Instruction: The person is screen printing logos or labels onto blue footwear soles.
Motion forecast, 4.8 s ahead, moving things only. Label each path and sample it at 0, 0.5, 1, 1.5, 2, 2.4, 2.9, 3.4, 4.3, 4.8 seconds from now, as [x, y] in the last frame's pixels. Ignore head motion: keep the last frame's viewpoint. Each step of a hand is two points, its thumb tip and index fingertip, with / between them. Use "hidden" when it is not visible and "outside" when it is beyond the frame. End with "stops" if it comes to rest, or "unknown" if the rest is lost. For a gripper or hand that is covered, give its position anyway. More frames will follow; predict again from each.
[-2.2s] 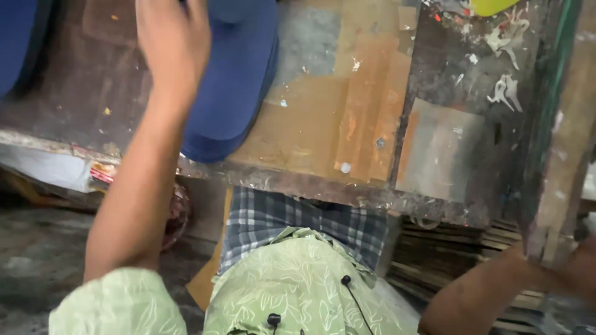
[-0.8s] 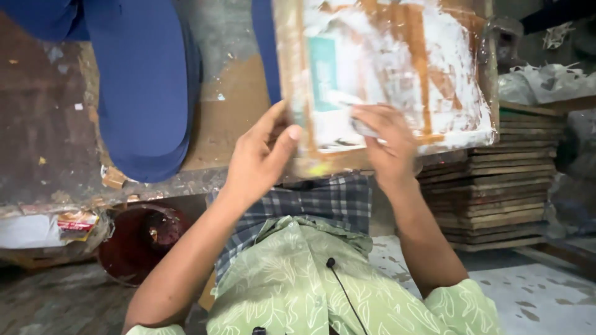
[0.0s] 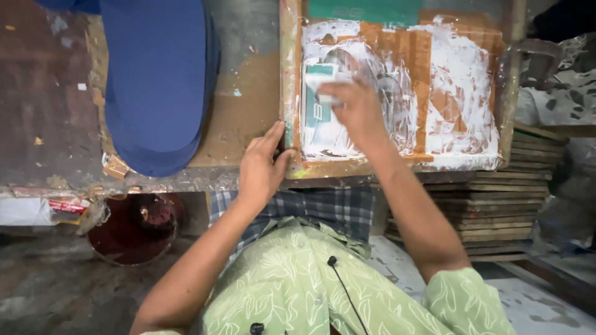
wooden screen printing frame: [400, 70] [409, 72] [519, 92] [525, 89] [529, 87] [533, 122] [515, 121] [403, 73] [406, 66] [479, 92]
small ink-covered squeegee: [331, 96] [382, 151] [579, 160] [577, 144] [576, 132] outside [584, 146] [354, 154] [330, 155] [542, 139]
blue footwear sole: [295, 56] [295, 56] [306, 68] hidden hidden hidden hidden hidden hidden hidden
blue footwear sole: [155, 65] [155, 65] [155, 65] [155, 65] [169, 59] [319, 52] [328, 68] hidden hidden [315, 63]
left hand: [292, 153]/[280, 123] [322, 168]/[323, 127] [285, 88]/[273, 74] unknown
right hand: [331, 101]/[318, 92] [388, 157]/[378, 143] [573, 192]/[588, 170] unknown

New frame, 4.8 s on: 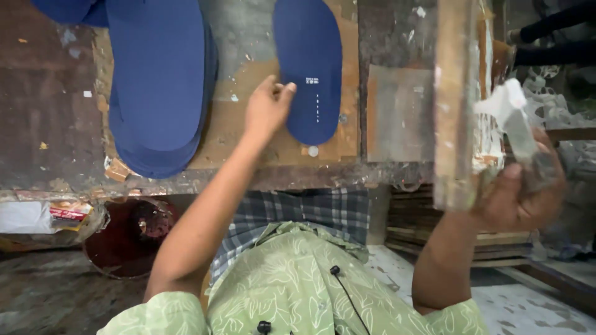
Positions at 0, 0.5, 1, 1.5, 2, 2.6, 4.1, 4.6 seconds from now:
wooden screen printing frame: [461, 88] [496, 82] [484, 96] [513, 123] [417, 81] [394, 69] [495, 84] [487, 97]
small ink-covered squeegee: [520, 130] [549, 131] [543, 128] [581, 143] [374, 135] [334, 86] [551, 133] [555, 129]
blue footwear sole: [156, 65] [156, 65] [234, 80] [323, 66] [305, 53] hidden hidden hidden
blue footwear sole: hidden hidden [179, 69] [179, 69] [179, 69] [179, 69] [179, 69] [260, 69]
right hand: [516, 166]/[535, 148] [543, 176]/[529, 173] [545, 164]/[538, 171] [579, 173]/[575, 151] [381, 153]/[379, 129] [339, 99]/[330, 83] [555, 172]/[541, 201] [558, 163]/[571, 145]

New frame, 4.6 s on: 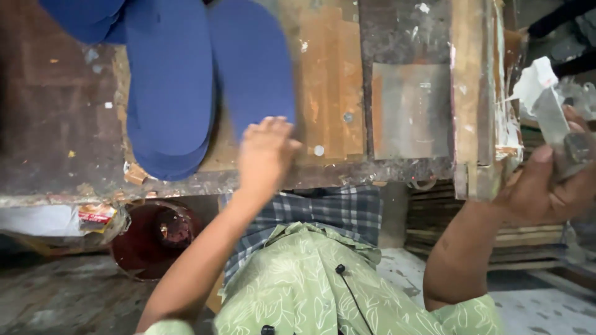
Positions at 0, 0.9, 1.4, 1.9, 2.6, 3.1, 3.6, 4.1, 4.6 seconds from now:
wooden screen printing frame: [480, 84] [406, 68] [388, 65] [391, 64] [397, 57] [480, 76] [486, 71] [486, 99] [499, 103]
small ink-covered squeegee: [551, 112] [396, 131] [349, 141] [331, 73] [366, 133] [545, 131] [538, 101] [556, 119] [567, 119]
blue footwear sole: [253, 70] [291, 55] [291, 55] [291, 55] [291, 55] [311, 57] hidden hidden hidden
blue footwear sole: [170, 70] [170, 70] [170, 70] [170, 70] [170, 70] [170, 70] [164, 71] [288, 70] [324, 63]
left hand: [292, 149]/[286, 124] [315, 143]/[307, 105] [298, 138]/[280, 118] [291, 150]/[280, 121] [310, 144]/[309, 112] [281, 72]/[279, 70] [217, 136]/[173, 104] [341, 151]/[329, 112] [352, 186]/[352, 145]
right hand: [556, 147]/[569, 128] [403, 142]/[404, 118] [354, 146]/[343, 130] [335, 86]/[324, 70] [378, 148]/[370, 130] [543, 168]/[552, 155] [551, 149]/[532, 171] [564, 150]/[579, 128] [547, 152]/[544, 134]

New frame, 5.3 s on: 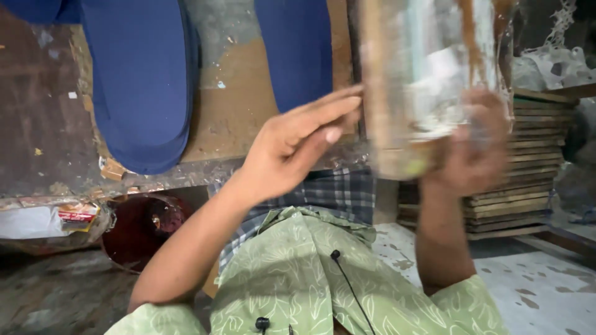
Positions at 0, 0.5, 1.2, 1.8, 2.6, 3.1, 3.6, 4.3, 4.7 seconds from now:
wooden screen printing frame: [428, 61] [503, 82] [382, 42] [382, 34] [427, 42] [524, 27] [502, 45] [528, 77] [400, 40]
small ink-covered squeegee: [466, 121] [574, 93] [329, 124] [318, 44] [460, 102] [508, 84] [561, 64] outside [392, 103]
blue footwear sole: [296, 47] [301, 43] [242, 32] [242, 32] [242, 32] [199, 19] [58, 26] stops
blue footwear sole: [140, 63] [140, 63] [140, 63] [140, 63] [140, 63] [140, 63] [196, 49] [306, 36] [264, 9]
left hand: [327, 125]/[334, 90] [319, 129]/[333, 107] [284, 121]/[268, 102] [280, 133]/[264, 104] [284, 84]/[274, 58] [149, 21]/[158, 39] [242, 138]/[239, 120] [325, 129]/[346, 107] [296, 116]/[289, 79]
right hand: [456, 125]/[468, 108] [577, 129]/[594, 112] [335, 131]/[321, 116] [321, 56]/[309, 40] [462, 125]/[476, 104] [531, 144]/[536, 128] [574, 106]/[575, 84] [592, 122]/[573, 100] [395, 110]/[395, 85]

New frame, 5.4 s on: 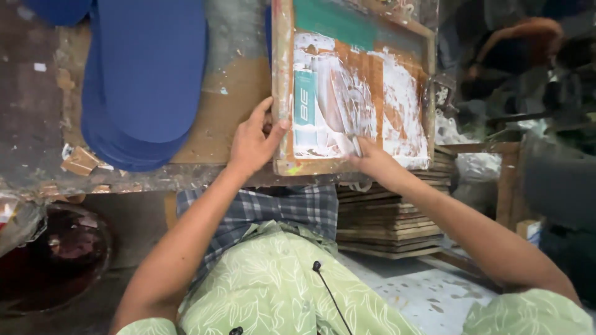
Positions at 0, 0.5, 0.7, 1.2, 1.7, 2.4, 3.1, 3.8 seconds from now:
wooden screen printing frame: [356, 84] [350, 88] [348, 87] [352, 83] [366, 82] [377, 80] [383, 72] [450, 98]
small ink-covered squeegee: [356, 145] [334, 135] [331, 105] [342, 63] [320, 72] [339, 158] [319, 100] [482, 125]
left hand: [285, 121]/[267, 98] [293, 128]/[269, 101] [292, 129]/[266, 100] [289, 130]/[265, 101] [290, 131]/[268, 100] [286, 137]/[267, 109] [289, 140]/[278, 109] [315, 78]/[309, 58]
right hand: [349, 153]/[343, 136] [327, 143]/[331, 132] [330, 115]/[329, 124] [335, 60]/[330, 73] [323, 84]/[313, 68] [341, 167]/[337, 151] [330, 111]/[315, 103] [481, 153]/[496, 141]

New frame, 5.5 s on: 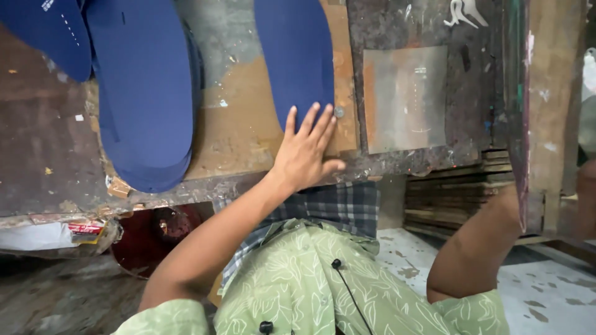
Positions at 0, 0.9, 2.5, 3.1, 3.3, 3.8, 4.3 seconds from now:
wooden screen printing frame: [545, 102] [375, 53] [506, 65] [474, 95] [488, 109] [420, 74] [379, 51]
small ink-covered squeegee: hidden [328, 128] [557, 106] [547, 108] [562, 123] [431, 132] [330, 129]
blue footwear sole: [142, 79] [142, 79] [142, 79] [275, 67] [301, 48] [303, 64] hidden
left hand: [343, 163]/[329, 114] [282, 145]/[263, 116] unknown
right hand: [567, 151]/[591, 166] [332, 135]/[321, 119] [561, 151]/[557, 171] [558, 146]/[552, 122] [558, 156]/[531, 125] [437, 142]/[433, 121] [334, 134]/[325, 121]

